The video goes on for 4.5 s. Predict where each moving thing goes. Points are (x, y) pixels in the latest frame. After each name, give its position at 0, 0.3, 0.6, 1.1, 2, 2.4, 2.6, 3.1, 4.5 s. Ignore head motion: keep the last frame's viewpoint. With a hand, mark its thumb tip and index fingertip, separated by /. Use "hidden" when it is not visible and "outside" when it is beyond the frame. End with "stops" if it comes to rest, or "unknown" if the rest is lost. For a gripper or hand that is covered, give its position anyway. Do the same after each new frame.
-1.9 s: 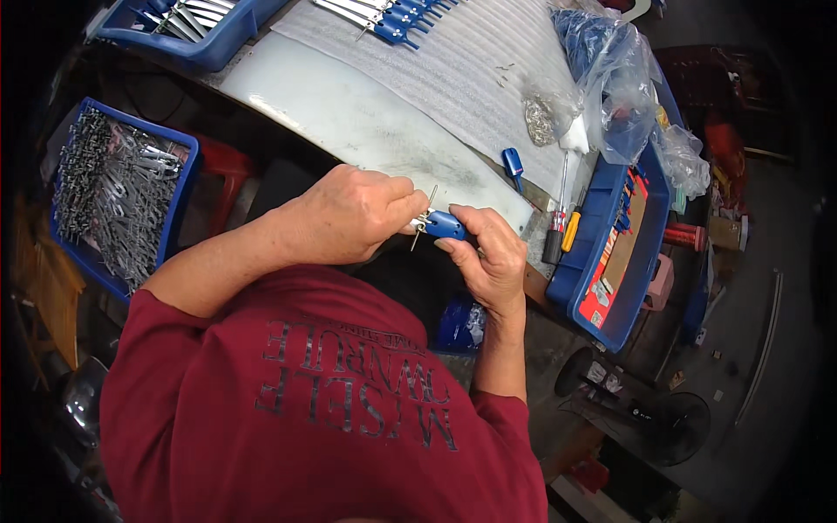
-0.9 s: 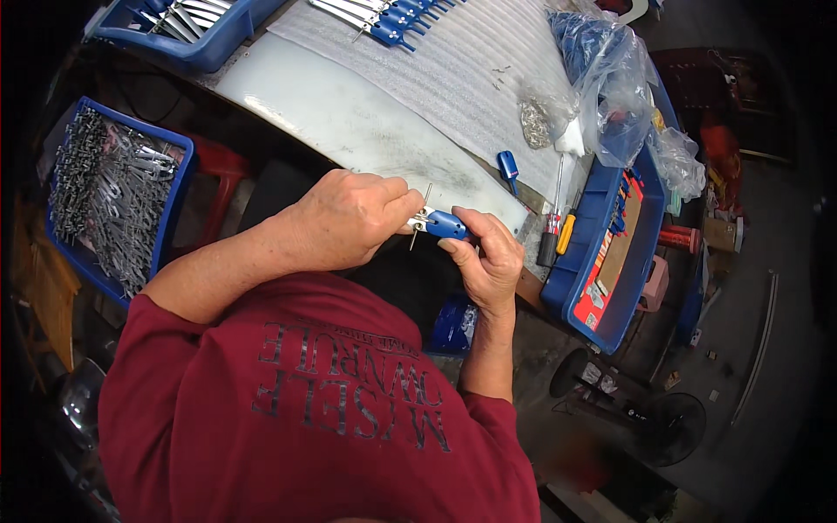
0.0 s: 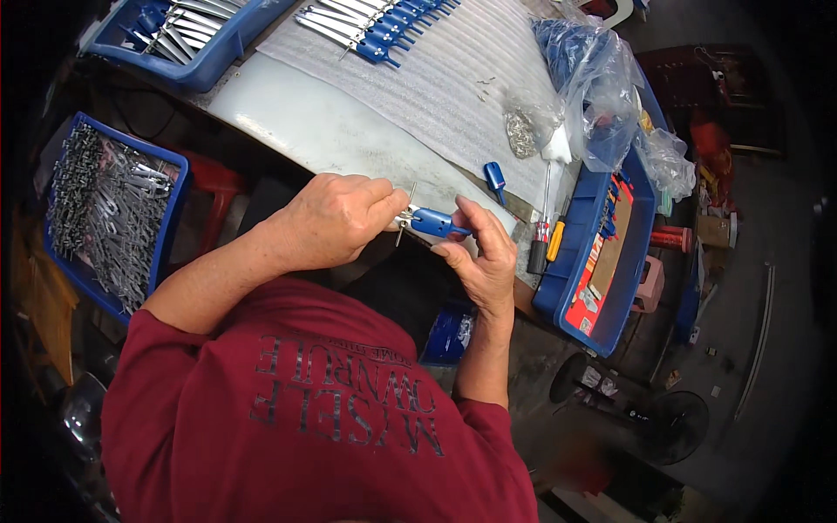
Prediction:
metal drawing compass with blue cap: (418, 220) (414, 194) (413, 172) stops
left hand: (384, 228)/(398, 203) (381, 202)/(390, 182) (383, 181)/(388, 164) (384, 184)/(387, 165) (385, 183)/(386, 167) (382, 181)/(386, 168) (382, 181)/(386, 169) stops
right hand: (429, 246)/(457, 200) (488, 197)/(492, 180) (499, 131)/(500, 127) (488, 105)/(490, 105) (466, 164)/(471, 176) (449, 177)/(456, 182) (445, 175)/(453, 180) (440, 175)/(450, 184) (432, 175)/(444, 188)

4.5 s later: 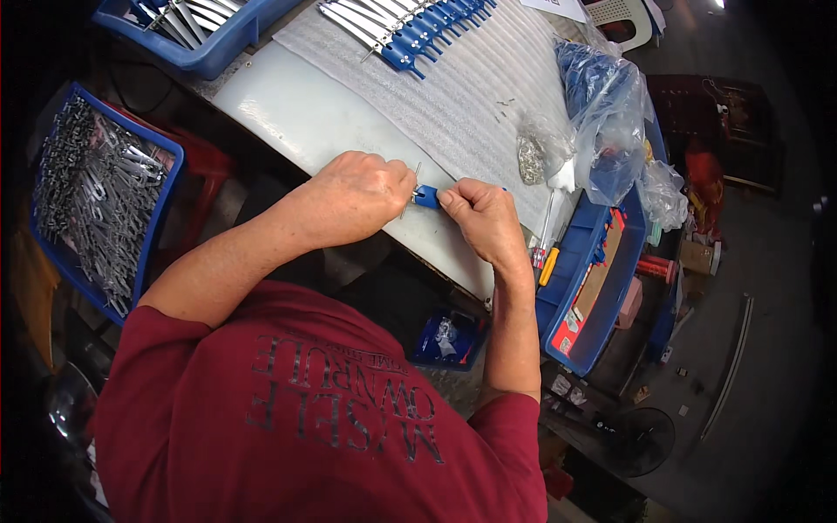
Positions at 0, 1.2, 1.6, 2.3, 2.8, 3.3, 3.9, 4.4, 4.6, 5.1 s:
right hand: (442, 194)/(451, 208) (498, 115)/(501, 114) (494, 143)/(490, 148) (451, 195)/(455, 200) (453, 201)/(457, 206) (450, 203)/(454, 204) (445, 205)/(457, 210) (436, 198)/(451, 219) (440, 199)/(450, 224) (438, 198)/(453, 214)

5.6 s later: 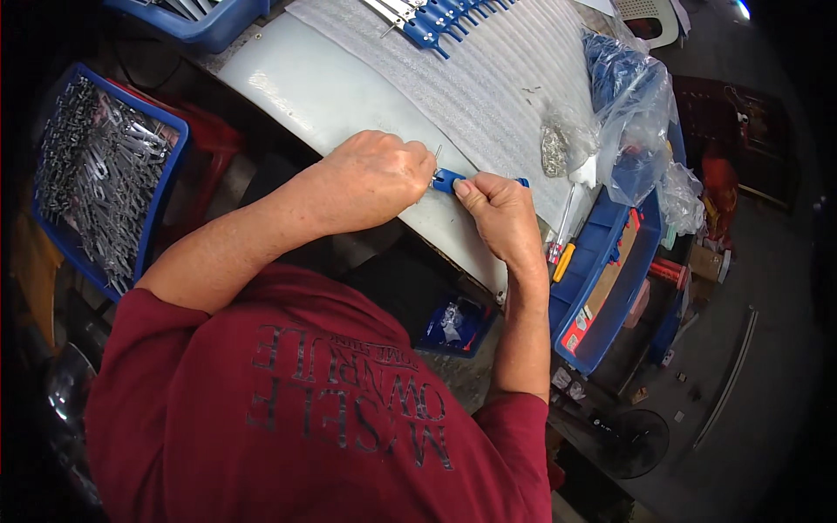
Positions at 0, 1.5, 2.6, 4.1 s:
metal drawing compass with blue cap: (442, 180) (435, 208) (435, 219) (394, 47)
left hand: (399, 177)/(410, 170) (397, 213)/(407, 199) (396, 220)/(412, 201) (361, 42)/(364, 34)
right hand: (455, 183)/(468, 200) (454, 211)/(451, 221) (461, 213)/(456, 232) (450, 203)/(453, 192)

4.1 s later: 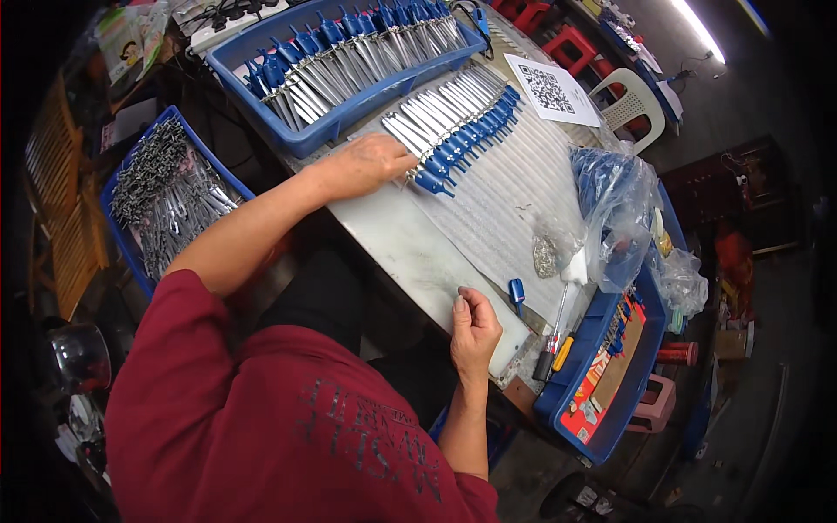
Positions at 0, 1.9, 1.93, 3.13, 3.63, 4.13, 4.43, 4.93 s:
bare metal compass frame: hidden hidden hidden hidden hidden (144, 229) (148, 226) (316, 276)
left hand: (396, 171)/(399, 166) (215, 203)/(212, 192) (203, 202)/(200, 193) (163, 231)/(156, 234) (166, 229)/(162, 236) (140, 232)/(140, 239) (135, 229)/(133, 236) (285, 257)/(276, 255)
right hand: (458, 300)/(461, 293) (482, 301)/(482, 293) (482, 301)/(482, 293) (491, 297)/(489, 290) (490, 298)/(487, 292) (486, 297)/(482, 291) (484, 296)/(480, 291) (368, 303)/(366, 289)

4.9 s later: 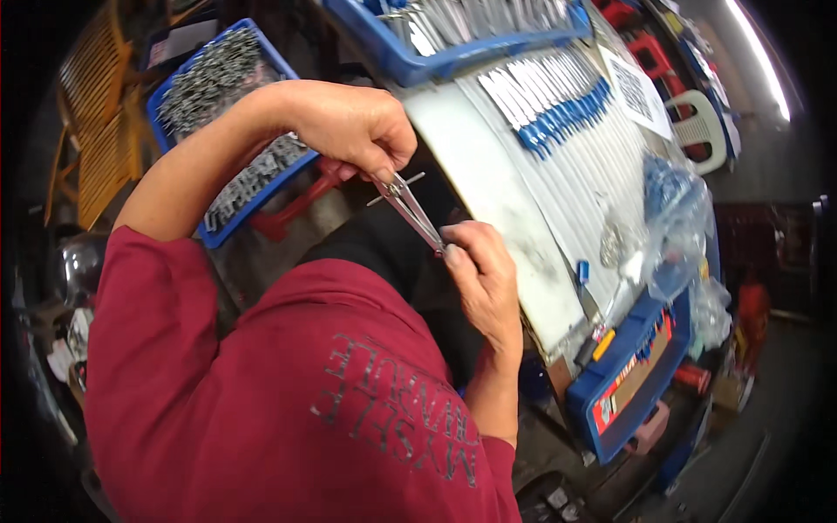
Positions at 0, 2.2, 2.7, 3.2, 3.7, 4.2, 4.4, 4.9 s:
bare metal compass frame: (411, 211) (501, 254) (500, 258) (500, 271) (499, 271) (497, 277) stops
left hand: (384, 183)/(372, 179) (503, 254)/(494, 266) (503, 260)/(494, 270) (501, 276)/(493, 285) (508, 258)/(509, 264) (503, 265)/(507, 266) (502, 267)/(506, 267) (505, 269)/(505, 273)
right hand: (457, 251)/(457, 236) (485, 274)/(470, 278) (487, 280)/(474, 284) (520, 270)/(512, 268) (517, 270)/(509, 269) (513, 274)/(509, 273) stops

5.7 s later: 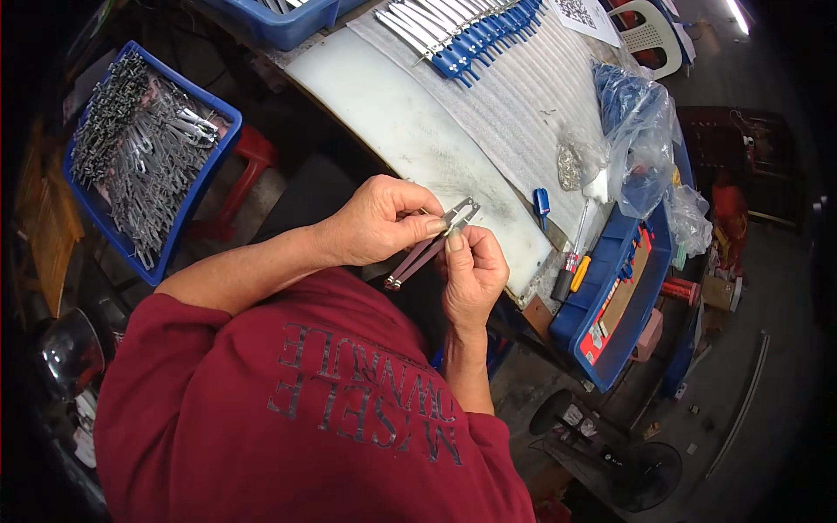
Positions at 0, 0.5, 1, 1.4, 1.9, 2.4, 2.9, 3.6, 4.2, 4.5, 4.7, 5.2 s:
bare metal compass frame: (434, 241) (431, 237) (434, 242) (436, 241) (435, 240) (437, 237) (443, 233) (452, 223) (449, 230) stops
left hand: (440, 226)/(441, 229) (438, 217)/(436, 225) (440, 227)/(436, 231) (438, 225)/(443, 226) (437, 225)/(442, 225) (437, 223)/(445, 220) (444, 213)/(448, 238) (436, 231)/(443, 219) (422, 239)/(435, 216) stops
right hand: (454, 233)/(449, 237) (453, 230)/(448, 233) (452, 233)/(448, 239) (457, 231)/(448, 235) (457, 226)/(449, 233) (462, 222)/(451, 228) (471, 221)/(459, 223) (473, 226)/(463, 209) (470, 242)/(467, 234) (451, 240)/(447, 231) stops

